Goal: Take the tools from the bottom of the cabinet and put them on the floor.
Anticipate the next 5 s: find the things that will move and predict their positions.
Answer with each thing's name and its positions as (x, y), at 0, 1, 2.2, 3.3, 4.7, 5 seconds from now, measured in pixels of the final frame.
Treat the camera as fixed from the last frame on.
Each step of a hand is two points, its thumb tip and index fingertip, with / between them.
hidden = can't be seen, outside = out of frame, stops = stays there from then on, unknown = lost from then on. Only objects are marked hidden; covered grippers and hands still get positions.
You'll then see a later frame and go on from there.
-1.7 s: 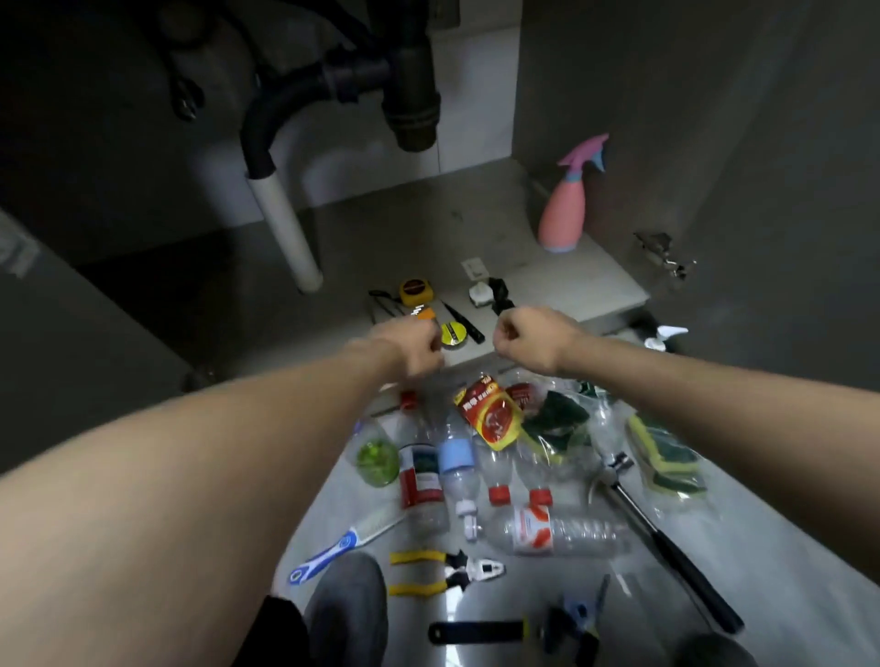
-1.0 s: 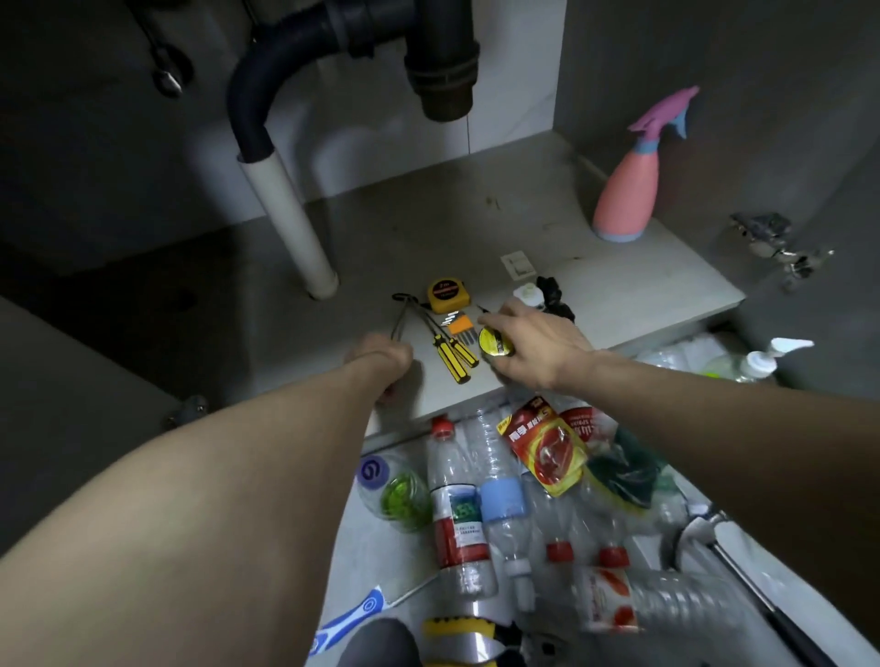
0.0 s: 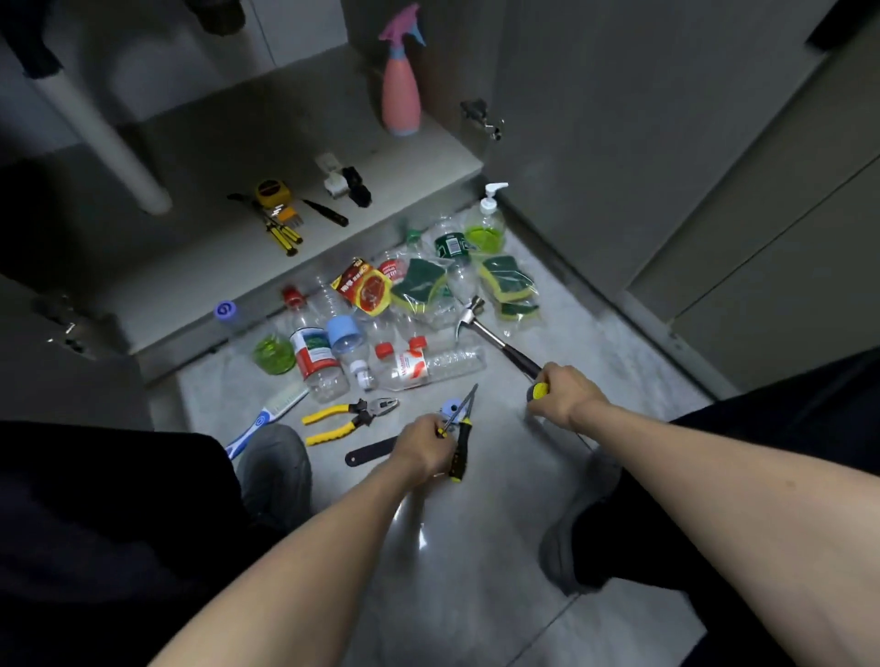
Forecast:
long yellow-handled screwdriver: (444, 430) (531, 425) stops
small round yellow tin: (536, 392) (492, 426) hidden (493, 426) stops
yellow flat-head screwdriver: (274, 231) (274, 231) (270, 236) (255, 216) (422, 530) (422, 546)
small yellow-handled screwdriver: (285, 228) (285, 228) (285, 228) (415, 256) (502, 480) (486, 497)
left hand: (448, 439)/(444, 448) (400, 426)/(402, 442) (272, 225)/(271, 246) (266, 216)/(274, 230) (409, 522)/(412, 516) (416, 501)/(410, 499)
right hand: (532, 406)/(543, 388) (495, 422)/(500, 400) (303, 208)/(302, 217) (398, 256)/(414, 266) (511, 497)/(511, 501) (501, 490)/(504, 486)

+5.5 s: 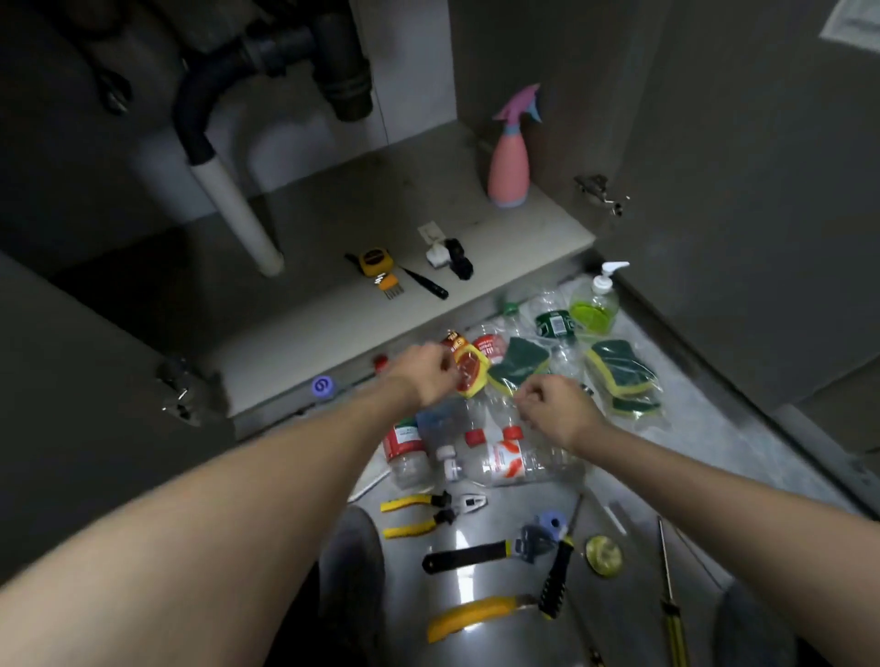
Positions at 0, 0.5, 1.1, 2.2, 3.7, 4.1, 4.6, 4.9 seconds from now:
hex key set in orange holder: (388, 283) (387, 278) (386, 298) (597, 481) (635, 612) stops
black tweezers: (426, 282) (421, 278) (460, 296) (697, 504) (611, 513) stops
left hand: (456, 370)/(453, 382) (402, 313)/(404, 290) (394, 300)/(365, 297) (592, 501)/(587, 501) (503, 370)/(479, 385) (403, 279)/(397, 268) (392, 272)/(381, 252) (394, 269)/(385, 249)
right hand: (522, 399)/(520, 413) (433, 286)/(429, 262) (448, 314)/(457, 316) (706, 535)/(713, 552) (577, 418)/(577, 431) (479, 305)/(475, 293) (433, 265)/(426, 243) (423, 254)/(431, 237)

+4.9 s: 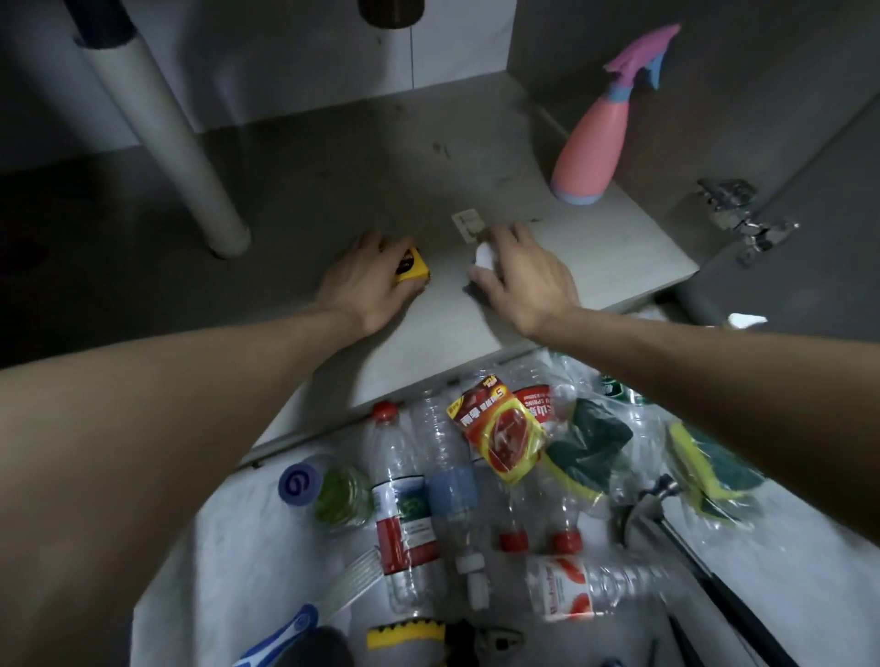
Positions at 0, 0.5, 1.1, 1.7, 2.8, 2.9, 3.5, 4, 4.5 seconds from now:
yellow tape measure: (407, 265) (586, 350) outside (798, 599) (790, 586) stops
small white tape roll: (485, 257) (749, 492) outside outside hidden hidden hidden outside outside
small black plastic fitting: (513, 270) (513, 270) (513, 270) (513, 270) (504, 249) (505, 244) (501, 224) (641, 341) outside
pink spray bottle: (594, 140) (594, 140) (594, 140) (594, 140) (599, 139) (596, 141) (571, 181) (768, 375) outside
left hand: (423, 279)/(410, 244) (623, 383)/(595, 339) outside/(840, 666) (813, 597)/(808, 569) (519, 272)/(493, 256) (500, 258)/(485, 253) (509, 215)/(484, 236) (624, 352)/(596, 382) outside
right hand: (474, 264)/(487, 239) (720, 489)/(752, 497) outside outside (603, 173)/(631, 160) (592, 155)/(634, 142) (613, 113)/(622, 113) (865, 296)/(851, 310) outside

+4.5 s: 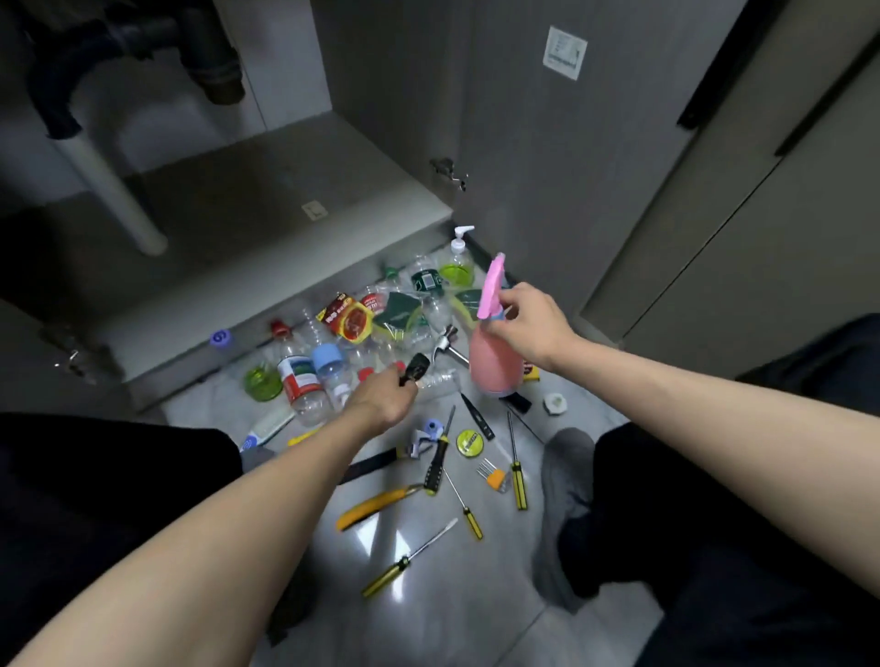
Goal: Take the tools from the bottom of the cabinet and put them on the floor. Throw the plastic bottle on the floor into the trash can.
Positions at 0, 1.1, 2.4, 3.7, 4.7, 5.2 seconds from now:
small black plastic fitting: (414, 369) (415, 532) stops
pink spray bottle: (494, 348) (422, 432) (196, 394) (184, 392) stops
red-capped bottle with landscape label: (298, 374) (298, 374) (298, 374) (299, 383) (472, 31) outside
white-capped bottle with red-white label: (437, 384) (437, 384) (437, 384) (415, 377) (648, 30) outside
left hand: (412, 381)/(406, 391) (404, 467)/(382, 436) (226, 398)/(181, 410) (307, 382)/(295, 402) (508, 117)/(524, 78) outside
right hand: (485, 321)/(493, 324) (422, 403)/(425, 391) (374, 325)/(370, 323) (422, 397)/(426, 368) (627, 50)/(646, 34) outside

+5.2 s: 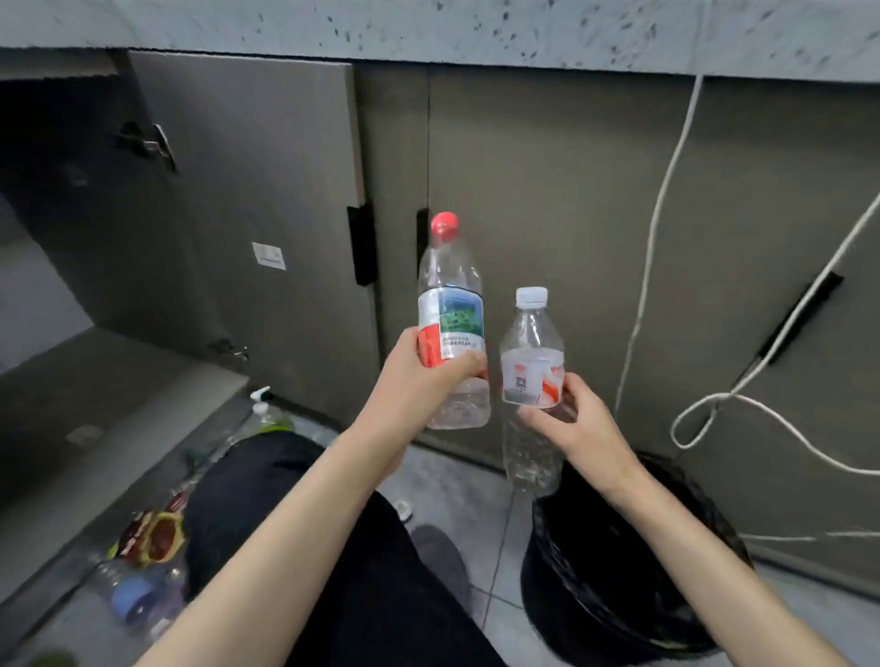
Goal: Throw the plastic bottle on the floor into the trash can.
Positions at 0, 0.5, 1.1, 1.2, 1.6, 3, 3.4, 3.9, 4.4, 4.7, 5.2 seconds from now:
red-capped bottle with landscape label: (451, 325) (609, 495) (594, 573) stops
white-capped bottle with red-white label: (532, 389) (682, 536) (631, 580) stops
clear bottle with blue label: (132, 595) (132, 595) (132, 595) (132, 595) (132, 595) (139, 605) (123, 635) (77, 627) (97, 408) (203, 327) (485, 411)
red-capped bottle with red label: (183, 570) (183, 570) (183, 570) (183, 570) (183, 570) (181, 573) (172, 582) (217, 563) (223, 374) (315, 351) (575, 465)
left hand: (488, 361)/(467, 339) (629, 519)/(593, 478) (530, 449)/(520, 457) (469, 408)/(457, 414) (160, 400)/(147, 424) (165, 598)/(134, 626) (152, 629)/(123, 662) (110, 624)/(76, 654) (104, 416)/(78, 393) (207, 340)/(171, 330) (488, 422)/(458, 390)
right hand: (518, 414)/(530, 383) (682, 569)/(681, 531) (594, 485)/(589, 479) (545, 450)/(539, 446) (259, 375)/(262, 384) (178, 593)/(207, 590) (197, 595)/(223, 590) (213, 506)/(227, 494) (158, 312)/(176, 308) (265, 285)/(273, 284) (552, 384)/(554, 391)

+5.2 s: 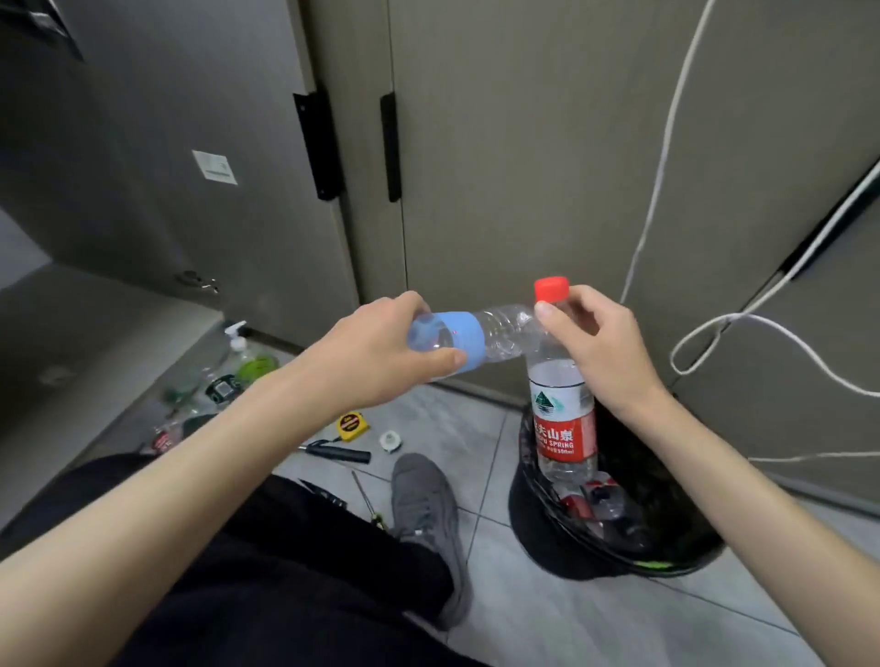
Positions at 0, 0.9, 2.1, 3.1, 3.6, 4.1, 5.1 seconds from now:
clear bottle with blue label: (461, 340) (581, 461) hidden hidden hidden hidden hidden
red-capped bottle with red label: (561, 396) (614, 498) hidden hidden hidden hidden hidden
red-capped bottle with red label: (166, 441) (166, 441) (166, 441) (166, 441) (166, 441) (167, 462) (131, 348)
red and yellow packet: (143, 496) (143, 496) (143, 496) (137, 494) (148, 488) (149, 499) (51, 409)
bagged green and yellow sponge: (203, 439) (203, 439) (203, 439) (245, 473) (251, 496) stops
left hand: (464, 351)/(432, 317) (607, 490)/(564, 438) (88, 517)/(78, 536) (165, 516)/(151, 514) (172, 501)/(145, 487) (185, 514)/(142, 507) (109, 417)/(51, 417)
right hand: (539, 308)/(541, 315) (639, 426)/(633, 422) (111, 424)/(131, 419) (237, 502)/(248, 481) (202, 468)/(205, 458) (202, 494)/(189, 449) (104, 308)/(141, 304)

